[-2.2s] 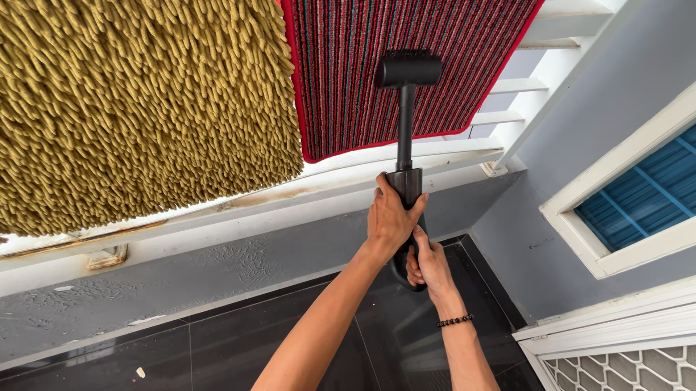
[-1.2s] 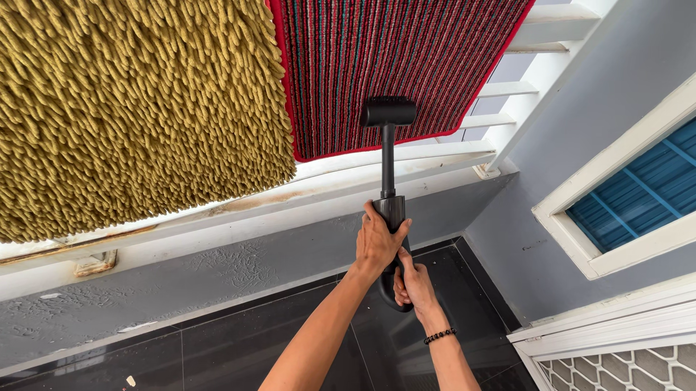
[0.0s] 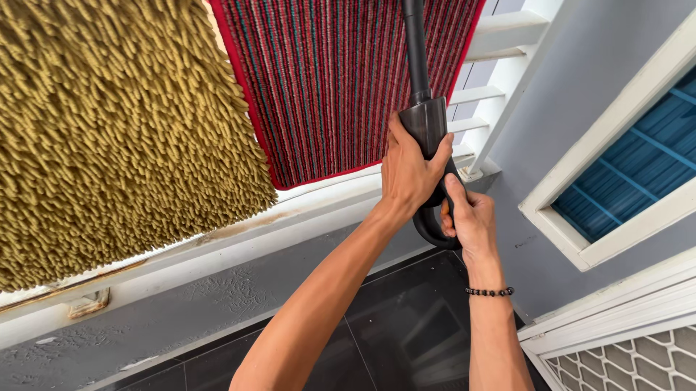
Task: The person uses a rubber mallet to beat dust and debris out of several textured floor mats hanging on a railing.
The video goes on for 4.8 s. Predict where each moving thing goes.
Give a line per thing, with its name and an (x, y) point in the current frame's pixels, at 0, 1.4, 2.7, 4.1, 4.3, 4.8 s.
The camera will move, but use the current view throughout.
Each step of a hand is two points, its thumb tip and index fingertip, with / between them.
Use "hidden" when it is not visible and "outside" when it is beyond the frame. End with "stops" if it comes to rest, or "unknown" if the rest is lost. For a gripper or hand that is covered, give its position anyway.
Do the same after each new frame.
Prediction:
black handheld vacuum with brush head: (423, 114) (399, 197) (404, 220) (461, 146) (457, 157) (439, 185)
left hand: (452, 137)/(391, 108) (420, 214)/(376, 193) (423, 238)/(383, 217) (484, 170)/(435, 142) (480, 180)/(430, 154) (462, 203)/(417, 182)
right hand: (450, 176)/(447, 213) (417, 240)/(418, 273) (420, 262)/(422, 294) (482, 194)/(480, 232) (478, 204)/(475, 237) (460, 225)/(461, 256)

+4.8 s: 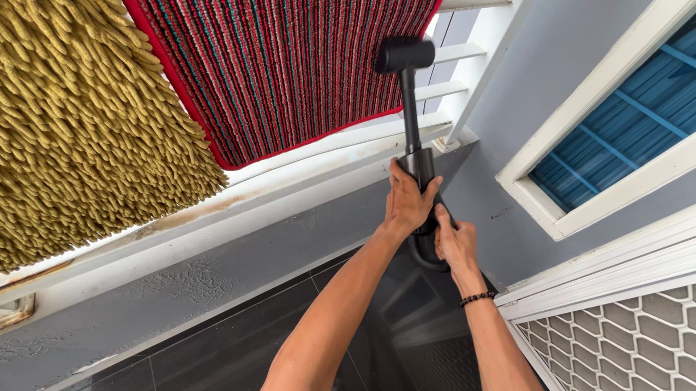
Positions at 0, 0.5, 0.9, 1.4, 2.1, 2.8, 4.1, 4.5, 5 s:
black handheld vacuum with brush head: (415, 161) (409, 179) (411, 193) (420, 154) (387, 97) (378, 164) (373, 203) (373, 161) (352, 98)
left hand: (441, 180)/(391, 158) (432, 198)/(387, 176) (434, 211)/(390, 190) (442, 178)/(391, 143) (418, 126)/(361, 89) (402, 187)/(352, 158) (395, 224)/(354, 201) (400, 184)/(349, 152) (388, 125)/(328, 95)
right hand: (439, 204)/(440, 238) (429, 221)/(434, 255) (431, 235)/(436, 266) (437, 207)/(434, 243) (407, 162)/(409, 209) (394, 215)/(398, 253) (386, 254)/(388, 283) (388, 221)/(390, 252) (374, 173)/(381, 219)

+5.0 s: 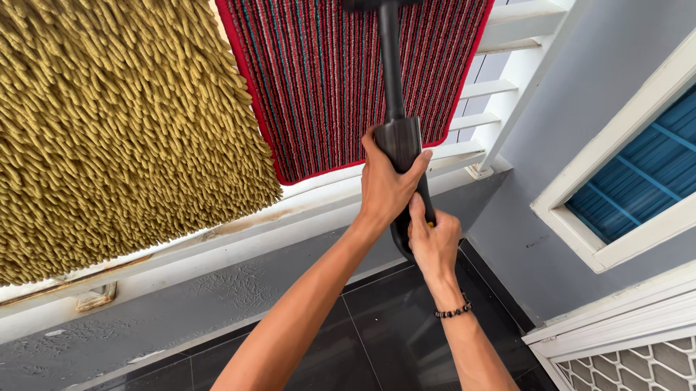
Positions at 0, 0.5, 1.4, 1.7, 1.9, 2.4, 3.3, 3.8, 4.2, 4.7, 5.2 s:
black handheld vacuum with brush head: (398, 131) (388, 175) (380, 220) (379, 229) (383, 229) (379, 188) (357, 175) (359, 213) (361, 229) (364, 241) (351, 187)
left hand: (429, 154)/(377, 127) (415, 191)/(372, 171) (402, 234)/(366, 216) (400, 243)/(368, 226) (403, 245)/(369, 223) (403, 208)/(356, 179) (382, 192)/(339, 170) (380, 227)/(340, 206) (382, 243)/(346, 223) (384, 256)/(348, 232) (375, 211)/(323, 171)
right hand: (413, 195)/(417, 236) (402, 228)/(411, 265) (392, 266)/(397, 299) (392, 275)/(395, 305) (394, 277)/(394, 309) (392, 247)/(389, 281) (373, 230)/(378, 269) (374, 259)/(378, 295) (375, 273)/(376, 306) (376, 287)/(376, 317) (365, 250)/(364, 281)

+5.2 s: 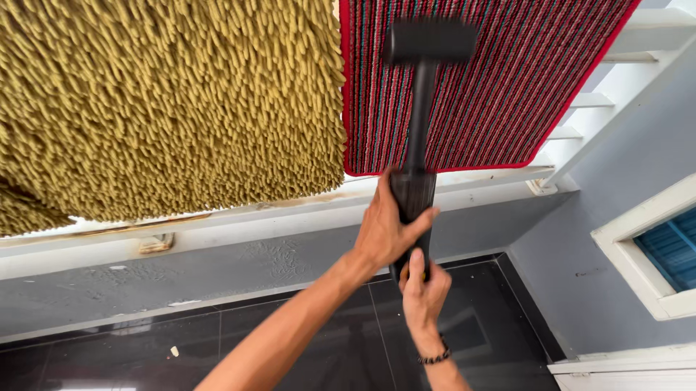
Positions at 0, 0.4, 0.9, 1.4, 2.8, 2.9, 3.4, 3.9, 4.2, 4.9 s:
black handheld vacuum with brush head: (413, 185) (413, 130) (395, 169) (389, 194) (378, 247) (378, 247) (383, 243) (391, 135) (381, 163) (374, 211)
left hand: (436, 213)/(388, 165) (441, 161)/(389, 114) (424, 195)/(380, 165) (414, 216)/(375, 192) (400, 263)/(368, 244) (399, 265)/(368, 246) (407, 263)/(371, 233) (422, 171)/(369, 124) (409, 191)/(363, 158) (399, 232)/(365, 210)
right hand: (416, 250)/(407, 279) (422, 213)/(409, 246) (402, 239)/(394, 270) (397, 256)/(394, 288) (389, 296)/(387, 323) (388, 298)/(386, 325) (391, 299)/(389, 328) (397, 224)/(388, 259) (389, 236)/(383, 273) (381, 271)/(378, 302)

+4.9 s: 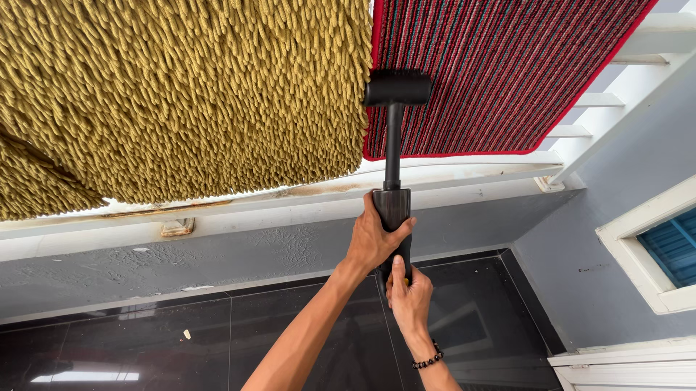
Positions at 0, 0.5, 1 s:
black handheld vacuum with brush head: (391, 200) (389, 223) (384, 241)
left hand: (415, 221)/(383, 199) (409, 243)/(376, 222) (402, 262)/(375, 244)
right hand: (395, 258)/(391, 287) (392, 274)/(389, 301) (390, 290)/(387, 317)

